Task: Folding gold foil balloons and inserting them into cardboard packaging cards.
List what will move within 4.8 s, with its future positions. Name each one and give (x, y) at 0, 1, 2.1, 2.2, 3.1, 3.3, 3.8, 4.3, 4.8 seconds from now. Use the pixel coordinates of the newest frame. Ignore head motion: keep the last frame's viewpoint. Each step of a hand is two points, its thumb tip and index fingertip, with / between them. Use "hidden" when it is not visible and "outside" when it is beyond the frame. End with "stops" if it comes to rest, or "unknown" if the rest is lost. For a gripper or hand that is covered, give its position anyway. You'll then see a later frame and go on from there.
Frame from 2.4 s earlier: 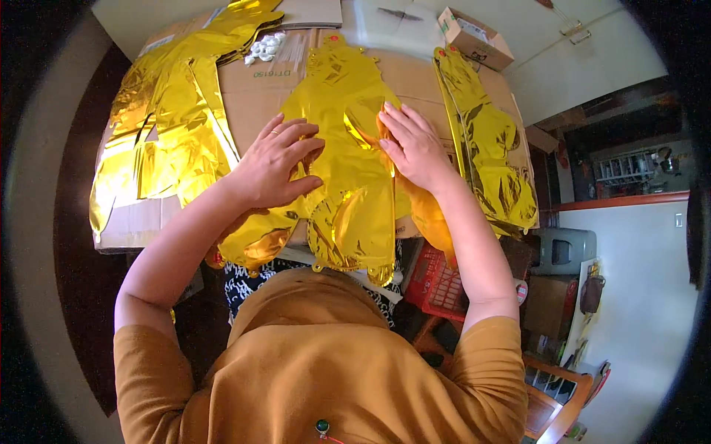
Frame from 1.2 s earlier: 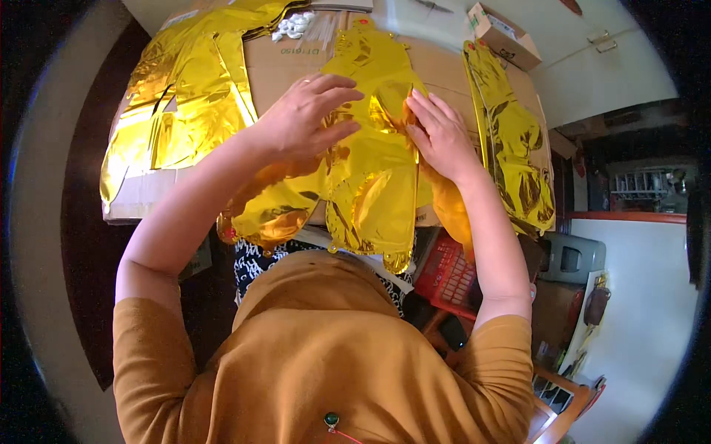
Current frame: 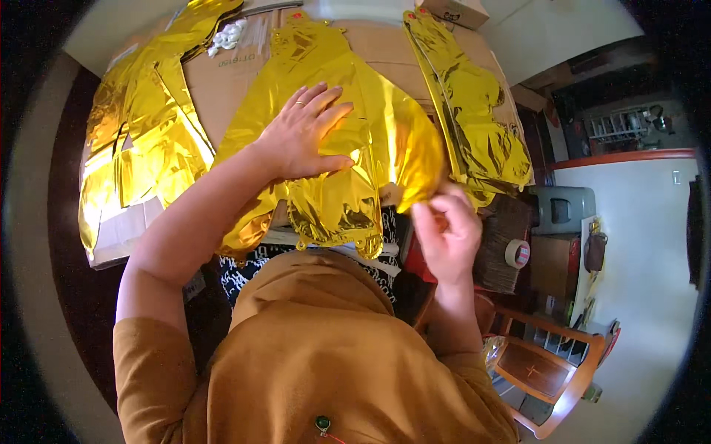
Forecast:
gold foil letter balloon: (331, 135) (325, 128) (323, 136) (321, 136) (309, 135) (305, 136) (306, 136) (320, 115) (331, 125)
left hand: (342, 157)/(348, 101) (312, 147)/(333, 105) (351, 95)/(361, 73) (351, 95)/(361, 73) (263, 240)/(267, 242) (279, 223)/(271, 225) (222, 216)/(227, 199) (311, 157)/(337, 133) (308, 119)/(304, 89)
right hand: (418, 202)/(425, 202) (361, 131)/(361, 102) (363, 160)/(364, 115) (349, 156)/(354, 112) (351, 170)/(353, 117) (348, 169)/(341, 113) (351, 170)/(342, 117) (366, 159)/(352, 115) (363, 129)/(359, 111)

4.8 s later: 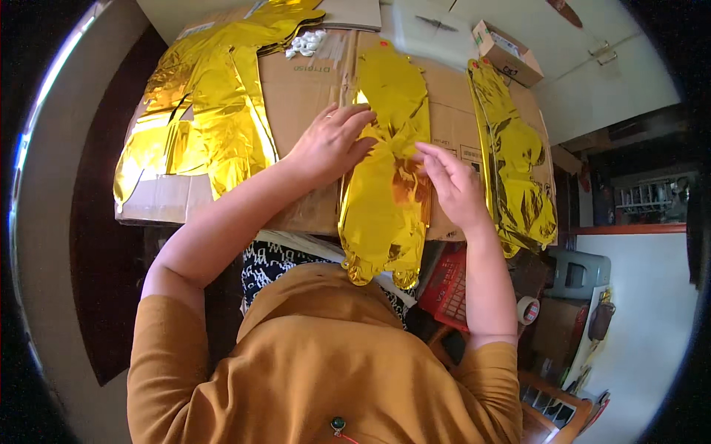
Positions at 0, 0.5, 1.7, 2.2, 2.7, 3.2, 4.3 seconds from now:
left hand: (369, 142)/(371, 114) (354, 157)/(366, 128) (353, 162)/(365, 121) (352, 162)/(366, 123) (353, 162)/(368, 122) (365, 172)/(366, 122) (361, 142)/(367, 112)
right hand: (417, 164)/(416, 146) (394, 180)/(405, 170) (421, 216)/(426, 214) (415, 168)/(422, 135) (413, 169)/(425, 133) (418, 155)/(427, 123) (359, 226)/(360, 189)

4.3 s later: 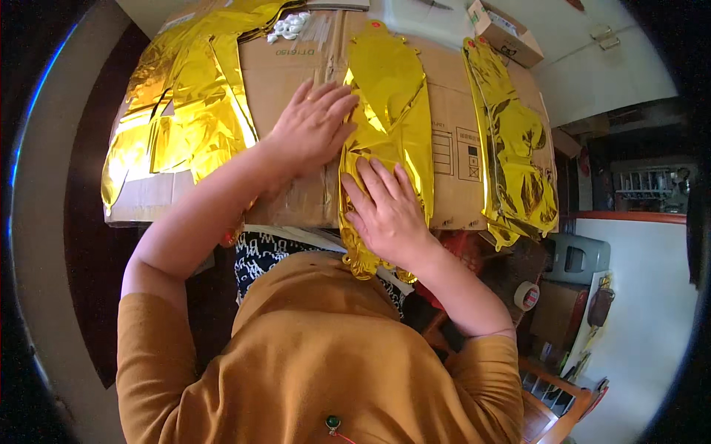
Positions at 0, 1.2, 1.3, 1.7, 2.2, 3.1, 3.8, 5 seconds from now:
left hand: (349, 126)/(354, 94) (346, 98)/(348, 68) (353, 125)/(360, 96) (350, 180)/(366, 138) (354, 182)/(368, 137) (357, 189)/(368, 143) (358, 181)/(371, 138) (354, 133)/(364, 95)
right hand: (349, 215)/(349, 177) (332, 231)/(342, 190) (353, 222)/(359, 186) (425, 180)/(426, 154) (429, 160)/(430, 135) (406, 61)/(414, 63) (415, 67)/(420, 66) (415, 68)/(419, 65)

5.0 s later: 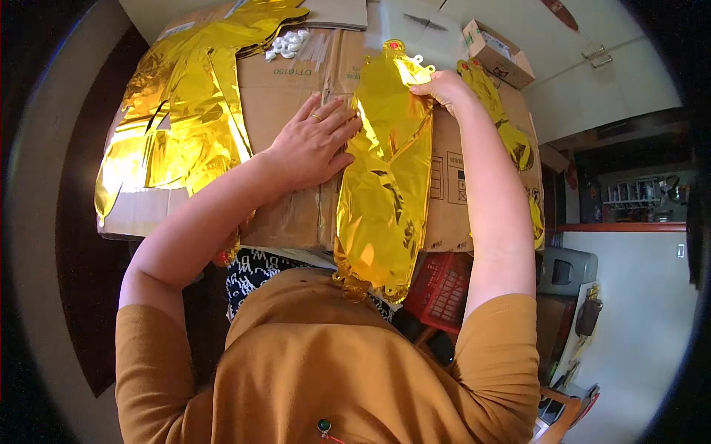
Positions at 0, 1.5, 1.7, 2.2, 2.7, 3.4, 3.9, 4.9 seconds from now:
left hand: (348, 156)/(359, 118) (372, 186)/(385, 138) (369, 189)/(381, 141) (366, 189)/(381, 141) (420, 180)/(434, 151) (417, 140)/(433, 117) (422, 119)/(438, 99) (356, 198)/(371, 157)
right hand: (409, 90)/(413, 87) (392, 223)/(407, 184) (418, 206)/(432, 168) (409, 212)/(429, 168) (400, 212)/(422, 172) (406, 256)/(431, 206) (380, 212)/(396, 164) (430, 185)/(437, 150)

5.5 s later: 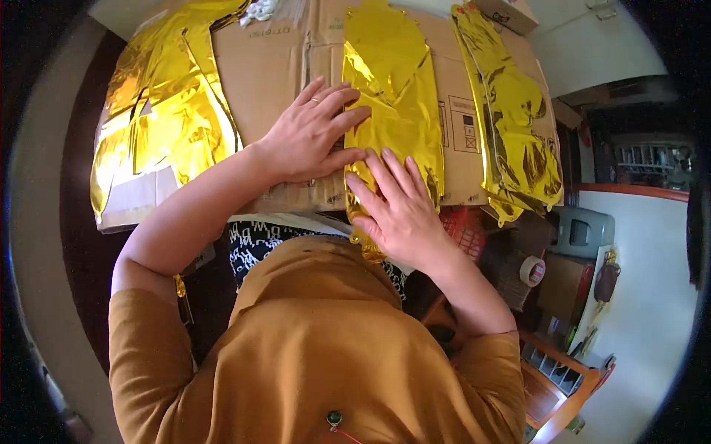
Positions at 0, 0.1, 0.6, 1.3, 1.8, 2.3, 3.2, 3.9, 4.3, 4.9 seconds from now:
gold foil letter balloon: (391, 120) (392, 116) (391, 108) (393, 106) (384, 103) (374, 86) (378, 70) stops
left hand: (357, 153)/(369, 106) (354, 150)/(364, 104) (342, 79)/(350, 46) (364, 117)/(365, 60) (368, 123)/(365, 58) (371, 131)/(363, 54) outside outside outside outside
right hand: (356, 219)/(350, 173) (353, 222)/(349, 177) (354, 225)/(345, 179) (353, 227)/(344, 178) (389, 136)/(410, 87) (373, 0)/outside outside outside outside outside

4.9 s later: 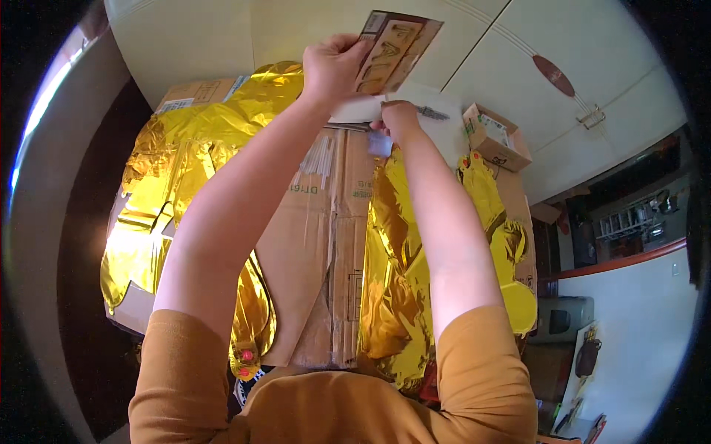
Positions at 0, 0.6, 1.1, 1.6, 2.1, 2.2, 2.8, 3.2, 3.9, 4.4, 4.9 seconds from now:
gold foil letter balloon: (393, 261) (393, 261) (393, 261) (393, 261) (397, 333) (398, 335) (399, 341) (398, 342) (406, 303) (407, 283) (411, 288)
printed FALL packaging card: (394, 53) (483, 240) (423, 262) (395, 264) (396, 266) (396, 269) (399, 275) (398, 275) (400, 267) (407, 289) (407, 289)
left hand: (369, 46)/(366, 43) (460, 274)/(492, 269) (359, 276)/(337, 228) (371, 299)/(380, 288) (389, 289)/(403, 283) (387, 291)/(402, 286) (385, 295)/(407, 292) (381, 297)/(407, 296) (378, 302)/(405, 288) (388, 358)/(422, 338) (384, 349)/(409, 303)
right hand: (383, 104)/(376, 110) (497, 309)/(493, 225) (467, 300)/(469, 280) (447, 312)/(429, 283) (429, 346)/(423, 335) (426, 350)/(420, 339) (417, 364)/(413, 354) (416, 357)/(414, 347) (433, 300)/(433, 283) (425, 294)/(452, 254) (387, 345)/(416, 308)

